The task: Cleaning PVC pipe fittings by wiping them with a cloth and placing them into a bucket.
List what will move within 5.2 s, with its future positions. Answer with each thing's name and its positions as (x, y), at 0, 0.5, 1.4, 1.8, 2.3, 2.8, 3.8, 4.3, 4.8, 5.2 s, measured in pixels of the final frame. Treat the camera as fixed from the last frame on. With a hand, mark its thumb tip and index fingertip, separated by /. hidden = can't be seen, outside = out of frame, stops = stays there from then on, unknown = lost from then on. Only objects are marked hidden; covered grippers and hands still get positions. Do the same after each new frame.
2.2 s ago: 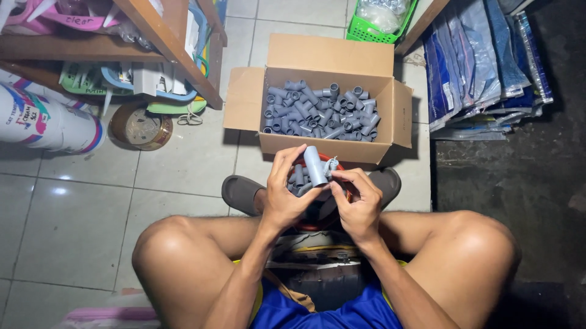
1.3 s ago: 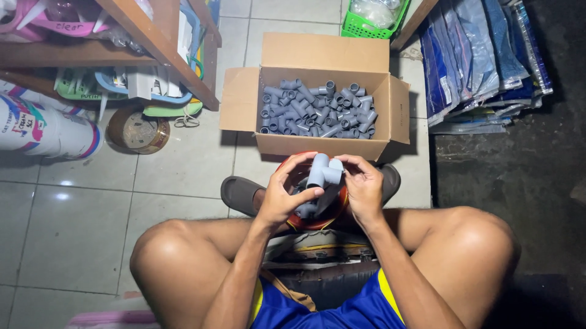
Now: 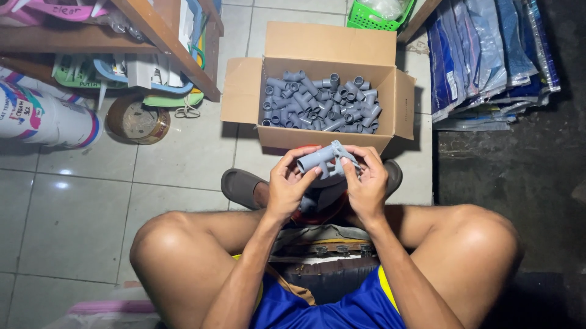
light gray cloth: (337, 168) (334, 175) (338, 171) (339, 166) (337, 182) (332, 183) (328, 185) (328, 178) stops
right hand: (341, 158)/(343, 148) (329, 168)/(327, 162) (337, 159)/(337, 154) (341, 157)/(337, 151) (332, 165)/(327, 157) (330, 166)/(331, 153) (333, 168)/(332, 162) (316, 177)/(327, 155) (330, 169)/(328, 163) (317, 175)/(322, 164)

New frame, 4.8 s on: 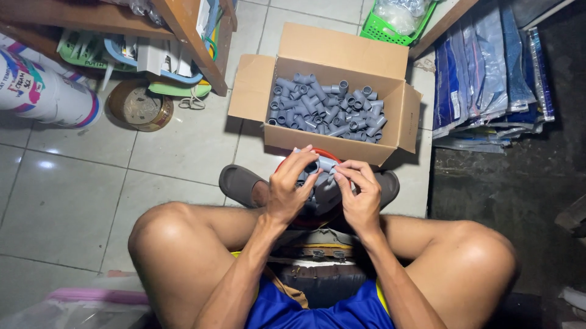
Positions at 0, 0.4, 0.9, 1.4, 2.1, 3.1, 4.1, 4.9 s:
gray PVC tee fitting: (321, 165) (320, 168) (320, 156) (319, 164) (310, 151) (306, 152) (315, 159) (314, 160)
light gray cloth: (329, 188) (330, 185) (324, 191) (328, 191) (338, 187) (329, 174) (332, 190) (326, 194)
left hand: (323, 170)/(321, 156) (321, 173)/(319, 158) (319, 166)/(313, 139) (312, 161)/(317, 147) (302, 162)/(306, 147) (310, 159)/(301, 150) (319, 169)/(310, 156) (318, 169)/(309, 153)
right hand: (335, 174)/(333, 168) (321, 179)/(326, 169) (330, 173)/(329, 163) (334, 173)/(332, 168) (358, 163)/(348, 159) (330, 176)/(337, 153) (334, 172)/(335, 165) (333, 175)/(333, 173)

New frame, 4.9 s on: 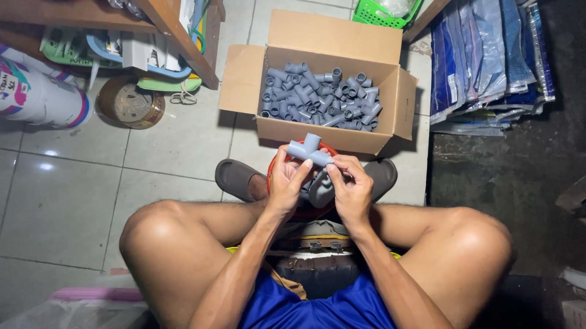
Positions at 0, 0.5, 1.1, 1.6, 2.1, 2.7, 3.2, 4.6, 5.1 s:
gray PVC tee fitting: (309, 151) (311, 148) (310, 148) (308, 149) (310, 148) (310, 145) (308, 146) (302, 145) (292, 140)
light gray cloth: (321, 186) (321, 181) (329, 181) (329, 177) (331, 182) (328, 179) (325, 179) (319, 183) (323, 169)
left hand: (312, 160)/(303, 144) (312, 159)/(302, 142) (314, 157)/(304, 141) (315, 159)/(303, 144) (314, 159)/(306, 140) (315, 156)/(303, 141) (314, 150)/(302, 143) (303, 148)/(290, 123) (294, 142)/(277, 119)
right hand: (328, 166)/(328, 164) (326, 165)/(329, 160) (326, 163)/(329, 157) (320, 167)/(327, 157) (323, 165)/(326, 157) (330, 152)/(330, 144) (325, 153)/(325, 143) (322, 159)/(321, 151) (325, 158)/(327, 149)

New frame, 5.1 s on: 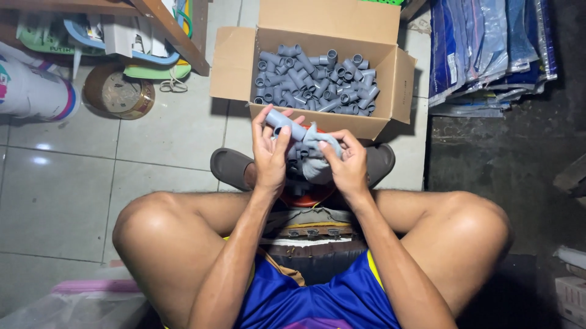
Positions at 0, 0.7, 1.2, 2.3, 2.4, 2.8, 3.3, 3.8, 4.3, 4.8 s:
gray PVC tee fitting: (285, 126) (301, 139) (306, 143) (313, 148) (321, 148) (325, 156) (339, 145) (329, 144) (323, 137) (328, 157)
light gray cloth: (317, 155) (311, 156) (320, 153) (339, 142) (331, 152) (336, 152) (343, 139) (358, 142) (352, 137) (323, 135)
left hand: (287, 129)/(269, 104) (293, 136)/(293, 119) (305, 145)/(303, 122) (306, 140)/(305, 132) (313, 141)/(312, 133) (321, 145)/(326, 134) (331, 162)/(322, 136) (323, 162)/(323, 138) (312, 150)/(317, 131) (315, 146)/(326, 142)
right hand: (319, 144)/(321, 135) (296, 175)/(299, 147) (308, 172)/(309, 155) (324, 156)/(330, 138) (333, 154)/(326, 141) (341, 149)/(329, 139) (363, 143)/(345, 132) (364, 130)/(347, 131) (339, 163)/(334, 147) (335, 145)/(326, 123)

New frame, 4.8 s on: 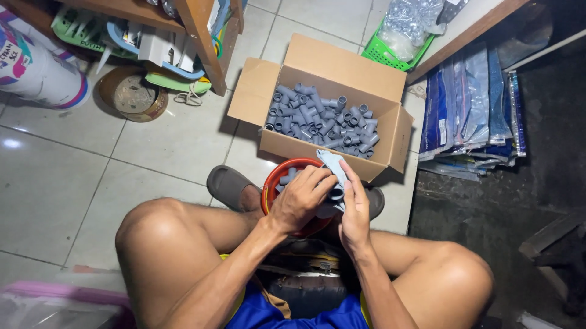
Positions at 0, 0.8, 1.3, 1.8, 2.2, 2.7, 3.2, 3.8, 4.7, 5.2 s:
gray PVC tee fitting: (334, 191) (326, 193) (307, 160) (276, 191) (272, 195) (272, 195) (272, 195) (272, 195) (272, 195) hidden
light gray cloth: (334, 171) (342, 185) (386, 190) (465, 205) (430, 205) (442, 206) (428, 207) (430, 200) (405, 193) (364, 202)
gray PVC tee fitting: hidden hidden hidden hidden hidden hidden hidden hidden (298, 112) (320, 186)
left hand: (329, 181)/(339, 178) (329, 189)/(322, 185) (305, 171)/(310, 151) (277, 198)/(270, 189) (265, 208)/(275, 194) (266, 214)/(273, 195) (279, 207)/(281, 189) (300, 122)/(292, 106) (303, 115)/(303, 105) (317, 174)/(319, 160)
right hand: (345, 182)/(338, 161) (340, 186)/(339, 190) (440, 180)/(437, 176) (503, 219)/(497, 201) (495, 219)/(489, 199) (487, 217)/(481, 201) (484, 215)/(480, 201) (475, 206)/(471, 195) (441, 197)/(438, 187) (399, 192)/(387, 177)

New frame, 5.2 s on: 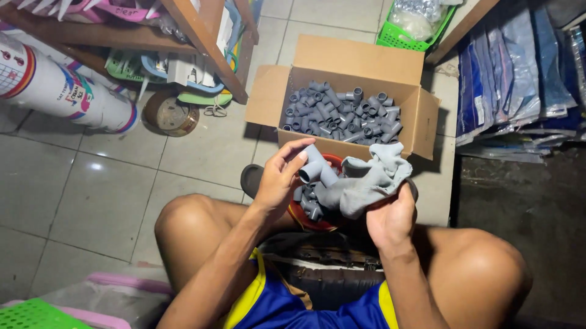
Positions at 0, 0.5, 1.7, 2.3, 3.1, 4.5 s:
light gray cloth: (369, 181) (336, 175) (323, 160) (326, 163) (313, 179) (330, 164)
gray PVC tee fitting: (315, 165) (300, 170) (308, 170) (313, 161) (307, 170) (324, 173)
left hand: (309, 153)/(315, 138) (280, 144)/(303, 152) (301, 152)/(306, 152) (310, 157)/(306, 145) (300, 158)/(316, 163) (328, 183)/(322, 158)
right hand: (407, 169)/(395, 152) (340, 181)/(345, 167) (315, 177)/(327, 166) (322, 173)/(324, 176) (309, 187)/(312, 187) (334, 169)/(327, 160)

